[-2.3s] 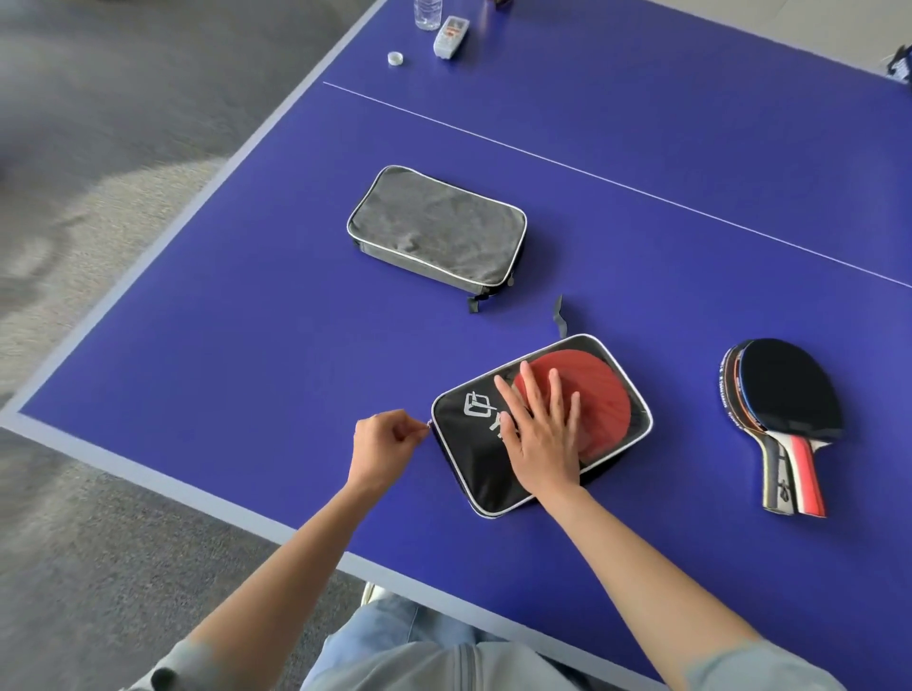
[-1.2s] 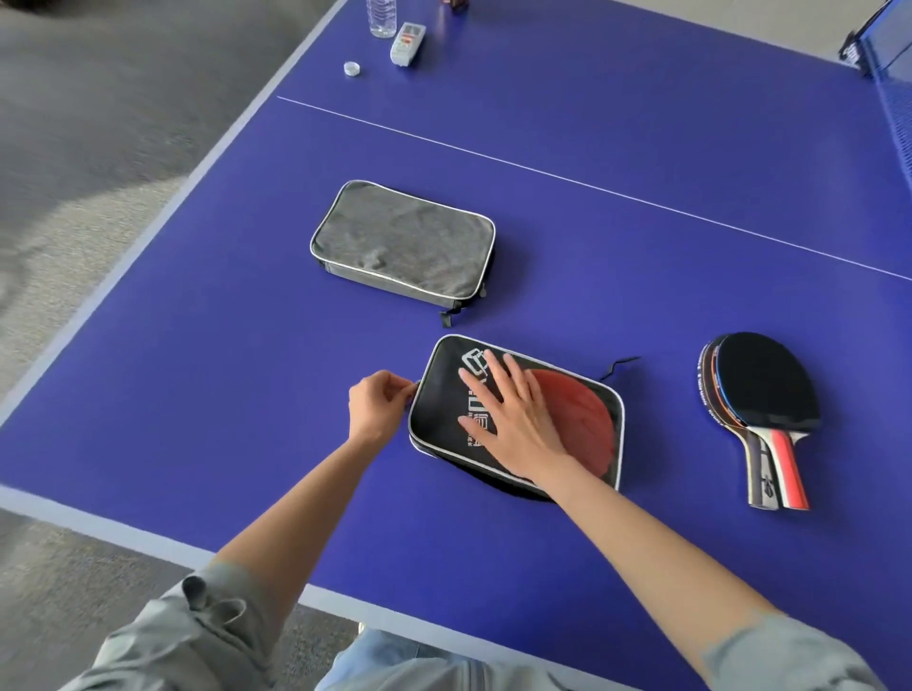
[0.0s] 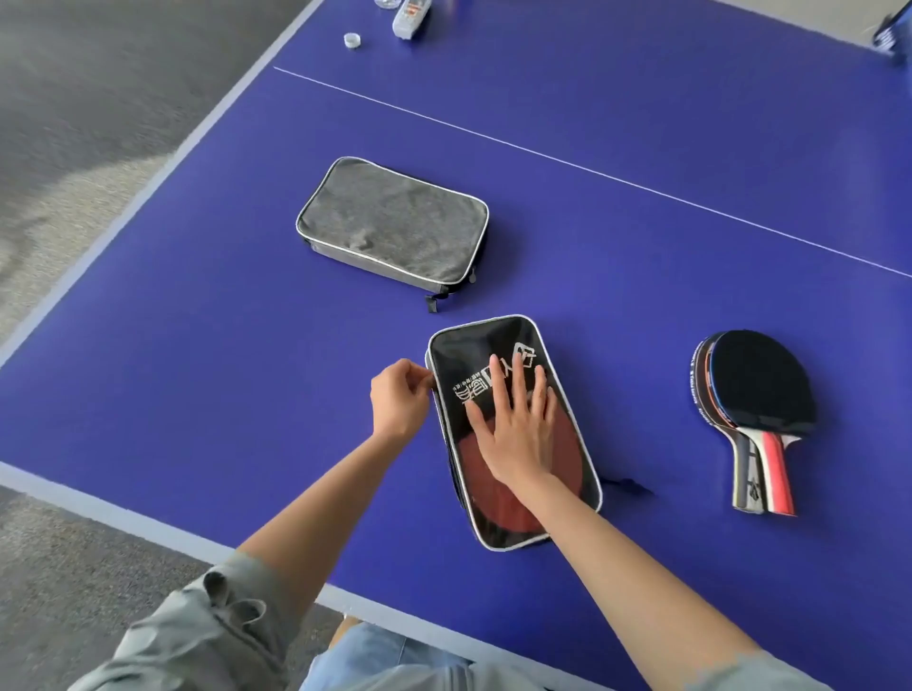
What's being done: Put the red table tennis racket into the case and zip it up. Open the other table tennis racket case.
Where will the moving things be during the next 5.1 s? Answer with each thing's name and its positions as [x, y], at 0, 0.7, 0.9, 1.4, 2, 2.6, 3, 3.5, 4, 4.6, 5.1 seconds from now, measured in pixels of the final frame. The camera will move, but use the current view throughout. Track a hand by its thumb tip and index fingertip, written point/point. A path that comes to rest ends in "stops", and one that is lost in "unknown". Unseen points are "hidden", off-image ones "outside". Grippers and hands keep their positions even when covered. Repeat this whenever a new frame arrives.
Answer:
black racket case with clear window showing a red racket: [513, 432] [517, 433] [518, 432] [526, 440] [535, 452] [532, 438] [529, 434] [532, 435] [514, 430] [353, 374] [349, 375]
left hand: [416, 385]/[427, 385] [441, 401]/[442, 407] [433, 452]/[433, 459] [411, 468]/[416, 479] [451, 365]/[453, 368] [406, 439]/[400, 452] [418, 489]/[419, 501] [436, 447]/[420, 421] [460, 408]/[414, 369] [315, 350]/[270, 323] [333, 255]/[318, 233]
right hand: [472, 403]/[500, 358] [483, 396]/[493, 352] [483, 396]/[493, 353] [506, 394]/[530, 358] [468, 432]/[487, 382] [460, 411]/[481, 368] [460, 403]/[484, 363] [482, 407]/[501, 367] [562, 446]/[620, 423] [397, 405]/[454, 375] [424, 310]/[456, 285]

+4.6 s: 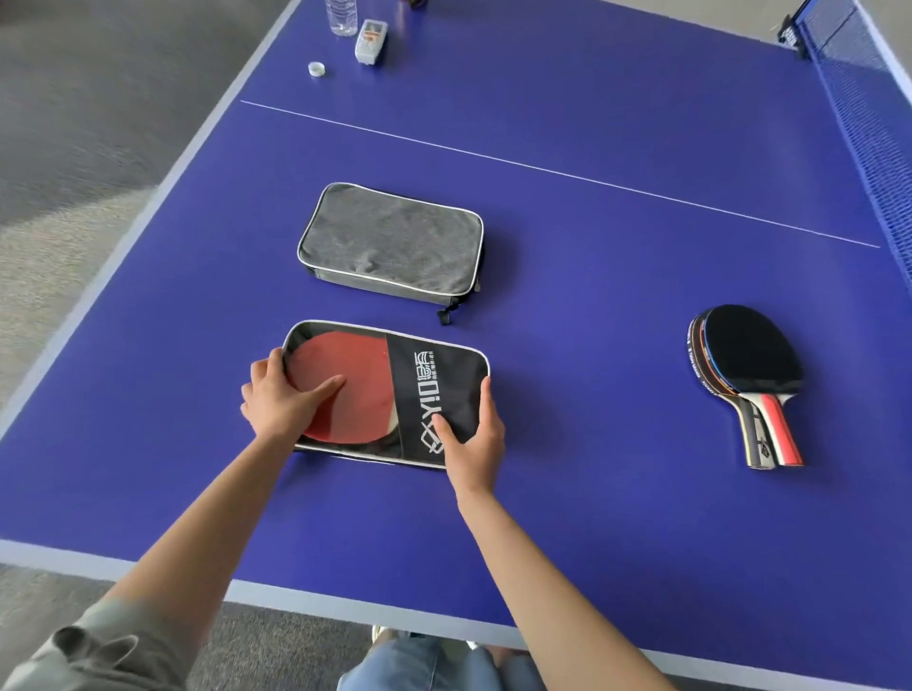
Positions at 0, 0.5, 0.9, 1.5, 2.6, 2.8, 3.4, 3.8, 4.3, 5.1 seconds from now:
grey racket case with white piping: [392, 242] [392, 242] [398, 239] [518, 281] [602, 388] [602, 389] [596, 391] [596, 385] [584, 408] [583, 408]
left hand: [341, 375]/[289, 354] [350, 279]/[329, 259] [357, 245]/[340, 225] [492, 273]/[463, 246] [627, 433]/[574, 378] [625, 435]/[574, 379] [620, 439]/[568, 382] [602, 433]/[570, 367] [645, 466]/[599, 392] [637, 466]/[602, 395]
right hand: [435, 417]/[484, 381] [447, 322]/[472, 295] [438, 268]/[463, 246] [562, 315]/[586, 299] [649, 484]/[670, 442] [649, 483]/[666, 445] [694, 455]/[700, 427] [697, 437]/[683, 411] [653, 502]/[647, 490] [675, 452]/[663, 453]

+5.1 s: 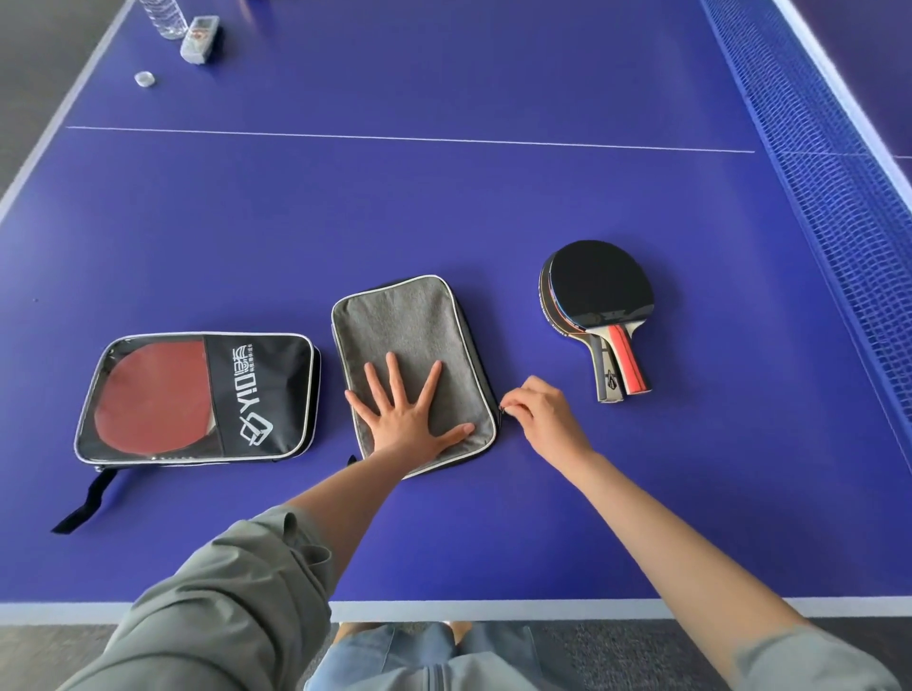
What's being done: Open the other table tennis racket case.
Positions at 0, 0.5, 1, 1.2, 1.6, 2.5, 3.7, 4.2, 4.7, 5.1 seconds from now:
grey racket case with white piping: [413, 375] [413, 378] [419, 404] [418, 404] [419, 399] [428, 417] [425, 425] [422, 412] [424, 402] [410, 396]
left hand: [472, 422]/[434, 358] [450, 435]/[439, 373] [469, 474]/[455, 385] [464, 476]/[457, 387] [447, 470]/[456, 384] [513, 418]/[502, 363] [484, 463]/[473, 413] [474, 428]/[470, 378] [362, 311]/[396, 253] [349, 348]/[357, 300]
right hand: [514, 401]/[506, 404] [494, 388]/[489, 391] [498, 429]/[496, 433] [521, 389]/[517, 390] [536, 378]/[527, 359] [545, 380]/[543, 381] [544, 405]/[533, 386] [533, 398]/[525, 379] [459, 413]/[504, 362] [488, 401]/[506, 339]

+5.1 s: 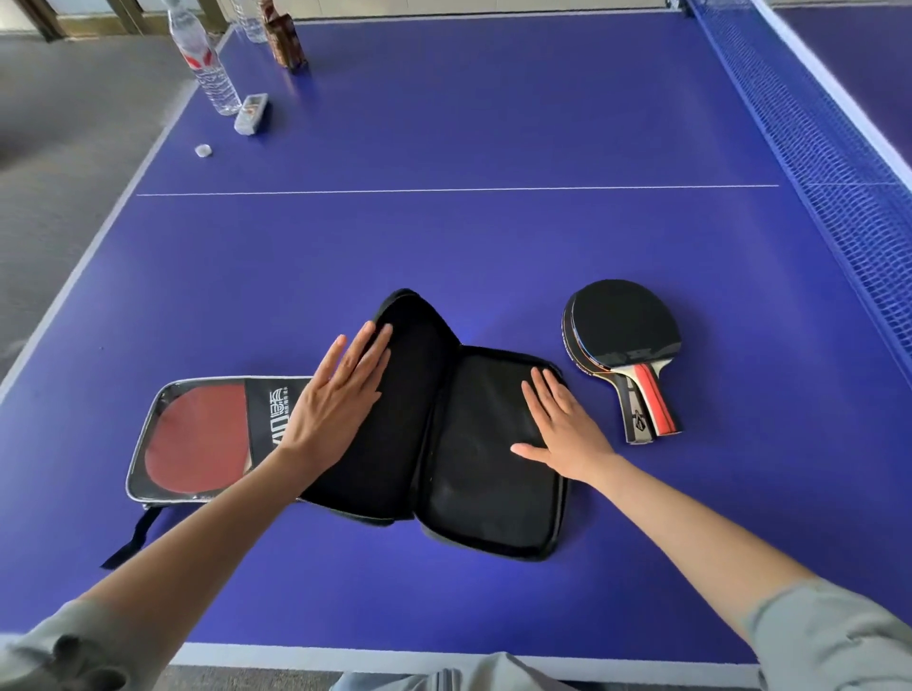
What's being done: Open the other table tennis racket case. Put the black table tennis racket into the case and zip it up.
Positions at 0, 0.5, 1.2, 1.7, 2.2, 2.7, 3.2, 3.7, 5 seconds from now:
stack of table tennis rackets with black rubber on top: [623, 343] [623, 343] [623, 343] [620, 342] [613, 334] [505, 409] [507, 399] [501, 406] [505, 389]
left hand: [376, 391]/[384, 345] [441, 408]/[440, 370] [481, 380]/[466, 350] [596, 334]/[569, 315] [580, 328]/[557, 294] [469, 408]/[448, 369] [470, 395]/[450, 363] [468, 399]/[444, 368] [471, 389]/[446, 360]
right hand: [512, 442]/[529, 379] [491, 422]/[530, 373] [551, 367]/[568, 335] [637, 332]/[677, 316] [640, 334]/[676, 312] [528, 415]/[561, 379] [532, 400]/[564, 367] [525, 414]/[561, 383] [529, 389]/[557, 355]

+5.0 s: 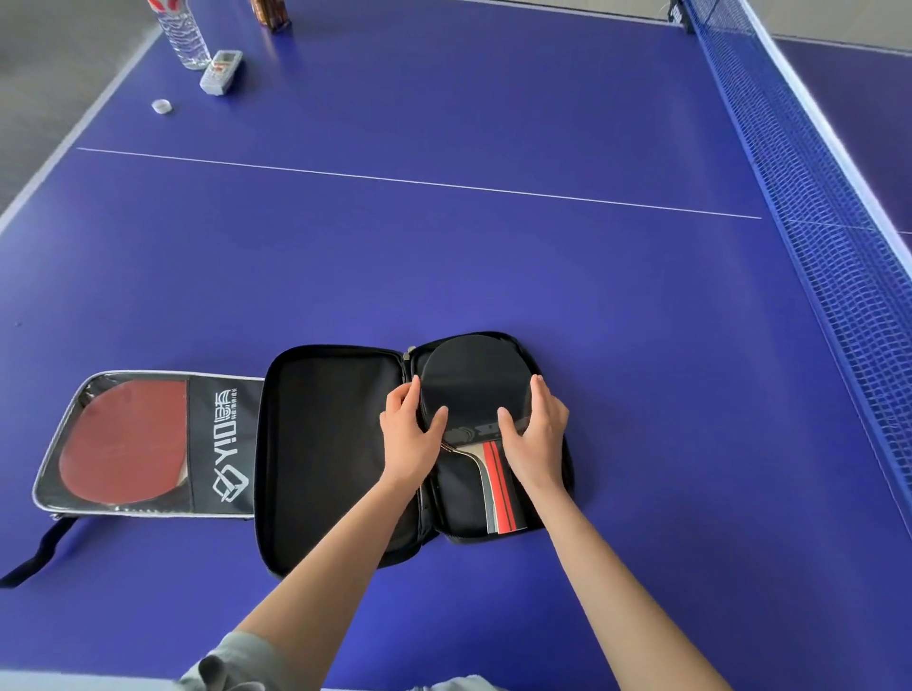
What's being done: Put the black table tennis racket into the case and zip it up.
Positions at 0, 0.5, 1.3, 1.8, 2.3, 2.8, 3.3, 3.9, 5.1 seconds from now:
grey racket case with white piping: [415, 447] [415, 450] [324, 454] [396, 445] [425, 454] [421, 455] [459, 465] [464, 458] [445, 459]
stack of table tennis rackets with black rubber on top: [477, 409] [479, 410] [423, 429] hidden hidden hidden hidden hidden hidden
left hand: [442, 406]/[417, 373] [308, 400]/[250, 363] [247, 368]/[255, 378] [419, 374]/[403, 346] [465, 430]/[456, 381] [414, 432]/[392, 388] [449, 446]/[456, 388] [326, 443]/[344, 402] [500, 433]/[509, 394]
right hand: [502, 410]/[534, 376] [450, 419]/[466, 376] [388, 441]/[414, 399] [467, 393]/[436, 390] [485, 427]/[488, 406] [441, 431]/[450, 387] [478, 473]/[522, 440] [408, 459]/[404, 410] [551, 429]/[534, 403]

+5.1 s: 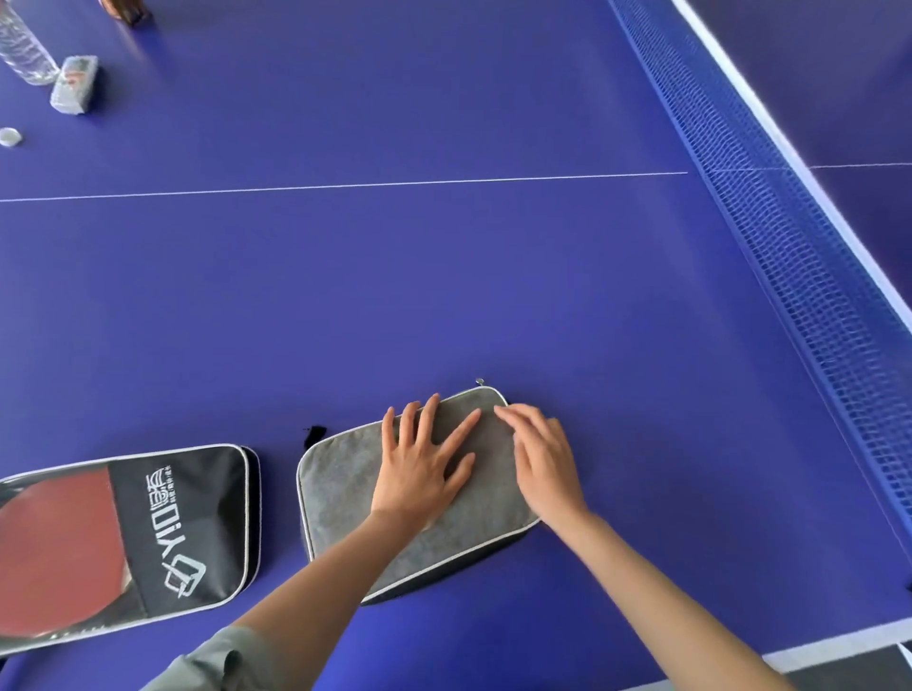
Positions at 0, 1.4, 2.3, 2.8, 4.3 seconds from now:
grey racket case with white piping: [418, 492] [423, 488] [417, 506] [420, 509] [426, 452]
right hand: [520, 435]/[499, 410] [562, 490]/[555, 496] [479, 381]/[475, 383] [506, 463]/[502, 463] [561, 470]/[553, 473]

